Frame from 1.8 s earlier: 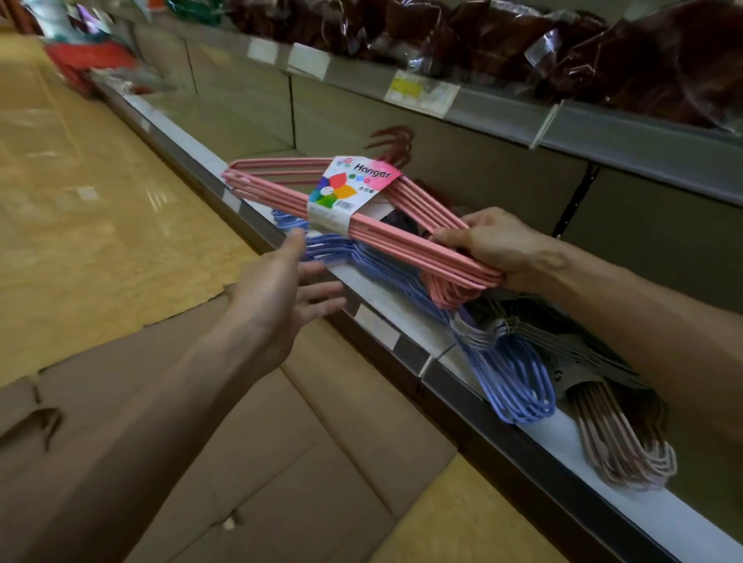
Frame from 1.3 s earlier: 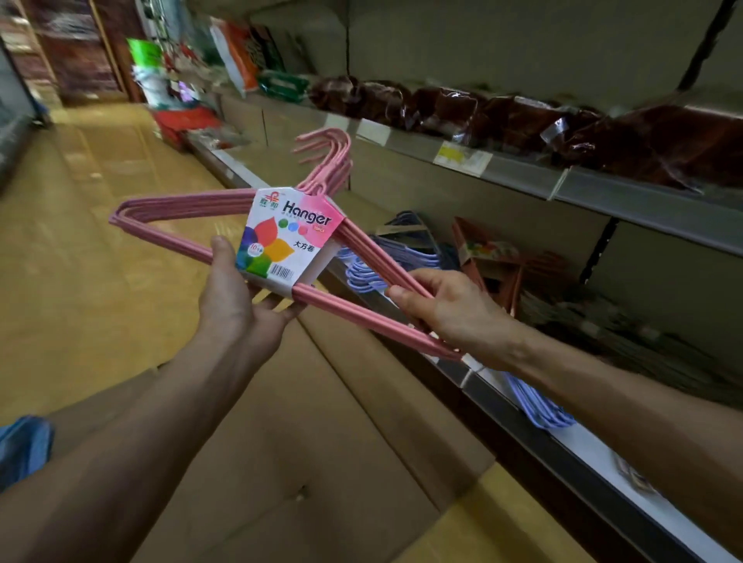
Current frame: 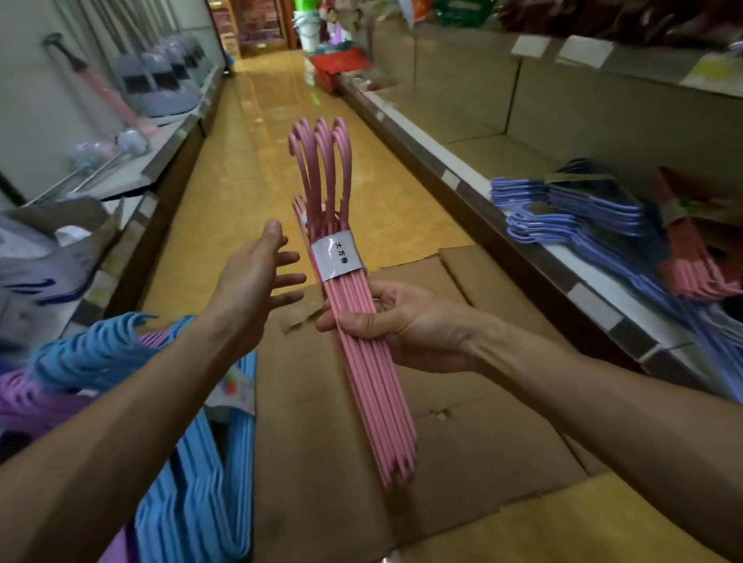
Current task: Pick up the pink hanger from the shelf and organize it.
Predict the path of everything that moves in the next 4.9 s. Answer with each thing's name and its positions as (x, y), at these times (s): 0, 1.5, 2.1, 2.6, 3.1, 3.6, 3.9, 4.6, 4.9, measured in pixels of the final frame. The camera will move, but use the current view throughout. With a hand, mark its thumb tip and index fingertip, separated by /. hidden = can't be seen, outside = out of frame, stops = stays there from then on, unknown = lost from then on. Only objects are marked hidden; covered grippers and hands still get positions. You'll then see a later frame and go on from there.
pink hanger bundle with label: (348, 296) (246, 403) (244, 429) stops
pink hanger bundle with label: (691, 232) (691, 232) (691, 232) (691, 232) (700, 235) (696, 238) (697, 231) (613, 174) (505, 181)
left hand: (274, 219)/(290, 239) (203, 355)/(202, 318) (273, 280)/(283, 267) (416, 253)/(427, 245) (517, 278)/(532, 274) (581, 263)/(598, 258) (576, 280)/(597, 279) (567, 232)/(560, 233) (529, 179)/(503, 203)
right hand: (342, 321)/(322, 300) (224, 434)/(231, 428) (356, 349)/(362, 354) (569, 285)/(566, 289) (707, 238)/(724, 242) (668, 256)/(667, 267) (693, 245)/(686, 254) (682, 231)/(675, 231) (606, 249)/(611, 251)

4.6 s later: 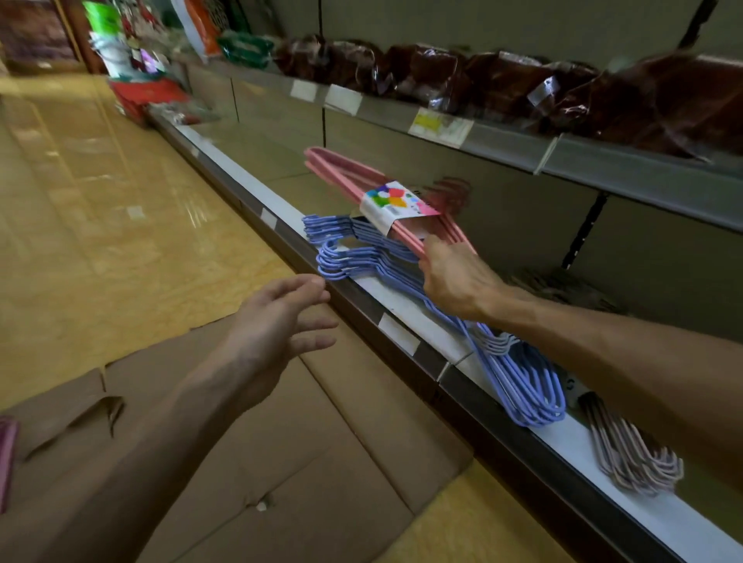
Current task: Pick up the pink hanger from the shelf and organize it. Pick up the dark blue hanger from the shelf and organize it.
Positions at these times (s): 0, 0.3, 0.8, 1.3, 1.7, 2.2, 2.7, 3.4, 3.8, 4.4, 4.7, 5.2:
pink hanger bundle with label: (397, 209) (296, 222) (161, 258) (116, 258) (119, 310) (94, 429) (73, 523) outside outside outside stops
left hand: (323, 280)/(323, 280) (255, 232)/(256, 255) (124, 241)/(147, 241) (22, 242)/(80, 246) outside/(62, 288) outside/(82, 402) outside outside outside outside (102, 339)/(126, 325) (263, 317)/(277, 309)
right hand: (429, 263)/(426, 262) (361, 292)/(361, 296) (240, 348)/(230, 340) (170, 203)/(182, 225) (62, 202)/(78, 227) outside outside outside outside (62, 460)/(77, 449) (240, 404)/(242, 399) (369, 286)/(367, 275)

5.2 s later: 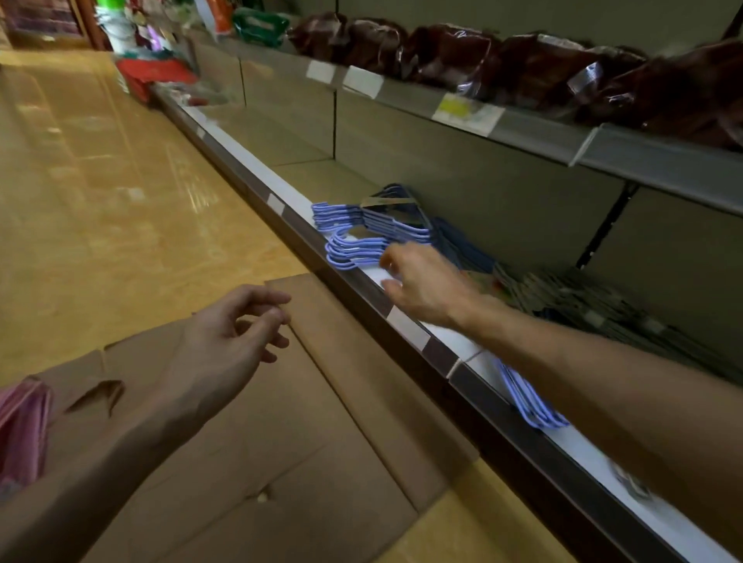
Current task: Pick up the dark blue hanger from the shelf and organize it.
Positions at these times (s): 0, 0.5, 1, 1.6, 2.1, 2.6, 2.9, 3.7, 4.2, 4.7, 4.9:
dark blue hanger bundle with orange band: (389, 215) (381, 215) (378, 215) (365, 200) (269, 221) (167, 293) (148, 390) (77, 485) (16, 515) (1, 532) (3, 537)
left hand: (275, 304)/(290, 296) (321, 249)/(331, 236) (290, 253)/(304, 246) (268, 262)/(282, 260) (195, 209)/(185, 209) (35, 122)/(62, 134) (89, 183)/(93, 187) (48, 231)/(58, 235) outside outside outside
right hand: (384, 277)/(382, 265) (397, 240)/(390, 219) (409, 245)/(403, 229) (404, 235)/(403, 218) (329, 280)/(327, 247) (267, 380)/(257, 331) (222, 512)/(229, 464) (46, 513)/(20, 494) outside outside outside

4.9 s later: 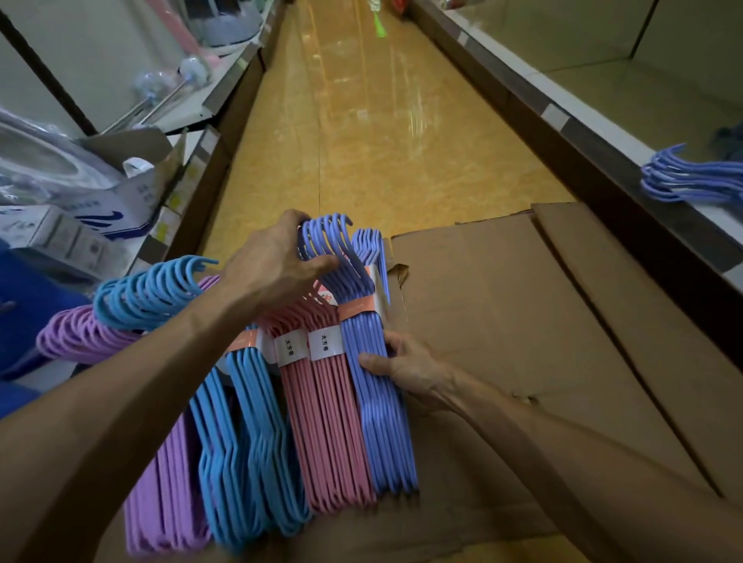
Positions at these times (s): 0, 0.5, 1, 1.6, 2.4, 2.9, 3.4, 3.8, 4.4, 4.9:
left hand: (338, 251)/(309, 214) (345, 247)/(328, 193) (504, 224)/(521, 187) (740, 239)/outside (703, 270)/(726, 257) outside outside outside outside outside
right hand: (355, 355)/(351, 346) (382, 362)/(390, 365) (589, 345)/(583, 348) outside outside outside outside outside outside outside

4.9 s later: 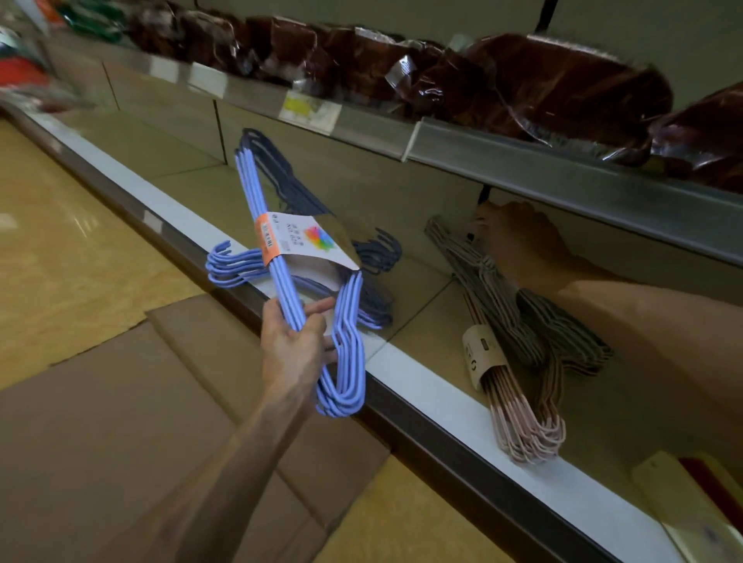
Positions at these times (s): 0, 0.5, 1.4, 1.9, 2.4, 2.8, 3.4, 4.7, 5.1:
dark blue hanger bundle with orange band: (304, 250) (156, 247) outside outside outside outside outside outside outside
dark blue hanger bundle without label: (308, 282) (308, 282) (308, 282) (308, 282) (308, 282) (308, 282) (308, 282) (308, 282) (302, 258)
grey wire hanger bundle: (511, 284) (449, 342) stops
left hand: (313, 322)/(306, 305) (172, 325)/(146, 318) outside outside outside outside outside (85, 384)/(113, 374) (158, 342)/(178, 334)
right hand: (490, 230)/(484, 225) (376, 328)/(393, 314) outside outside outside outside outside (279, 359)/(280, 357) (321, 285)/(321, 270)

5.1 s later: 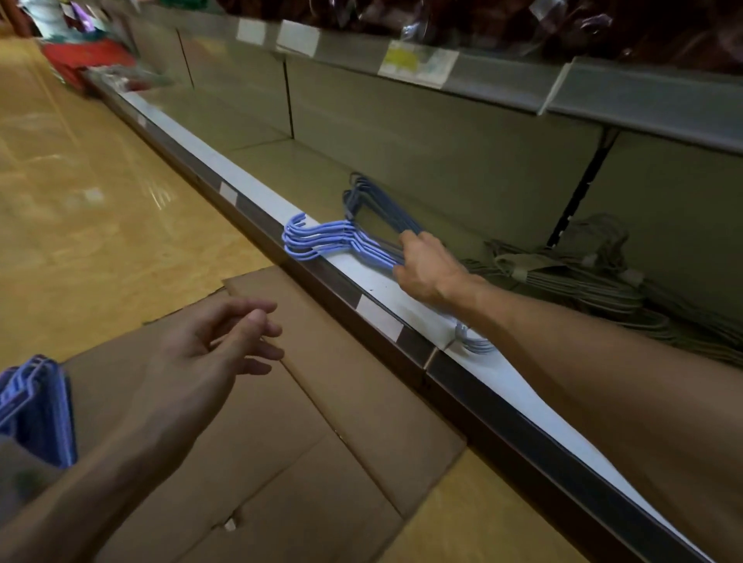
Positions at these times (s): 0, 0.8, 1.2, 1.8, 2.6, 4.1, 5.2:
dark blue hanger bundle without label: (377, 232) (377, 242) (379, 237) (388, 244) (93, 443) (12, 534) outside
left hand: (256, 311)/(274, 303) (272, 342)/(291, 335) (240, 354)/(263, 349) (204, 328)/(229, 318) outside/(1, 218) outside outside
right hand: (403, 262)/(402, 246) (405, 277)/(408, 272) (377, 269)/(387, 270) (370, 232)/(375, 250) (64, 558)/(123, 501) outside/(12, 481) (166, 485)/(193, 451)

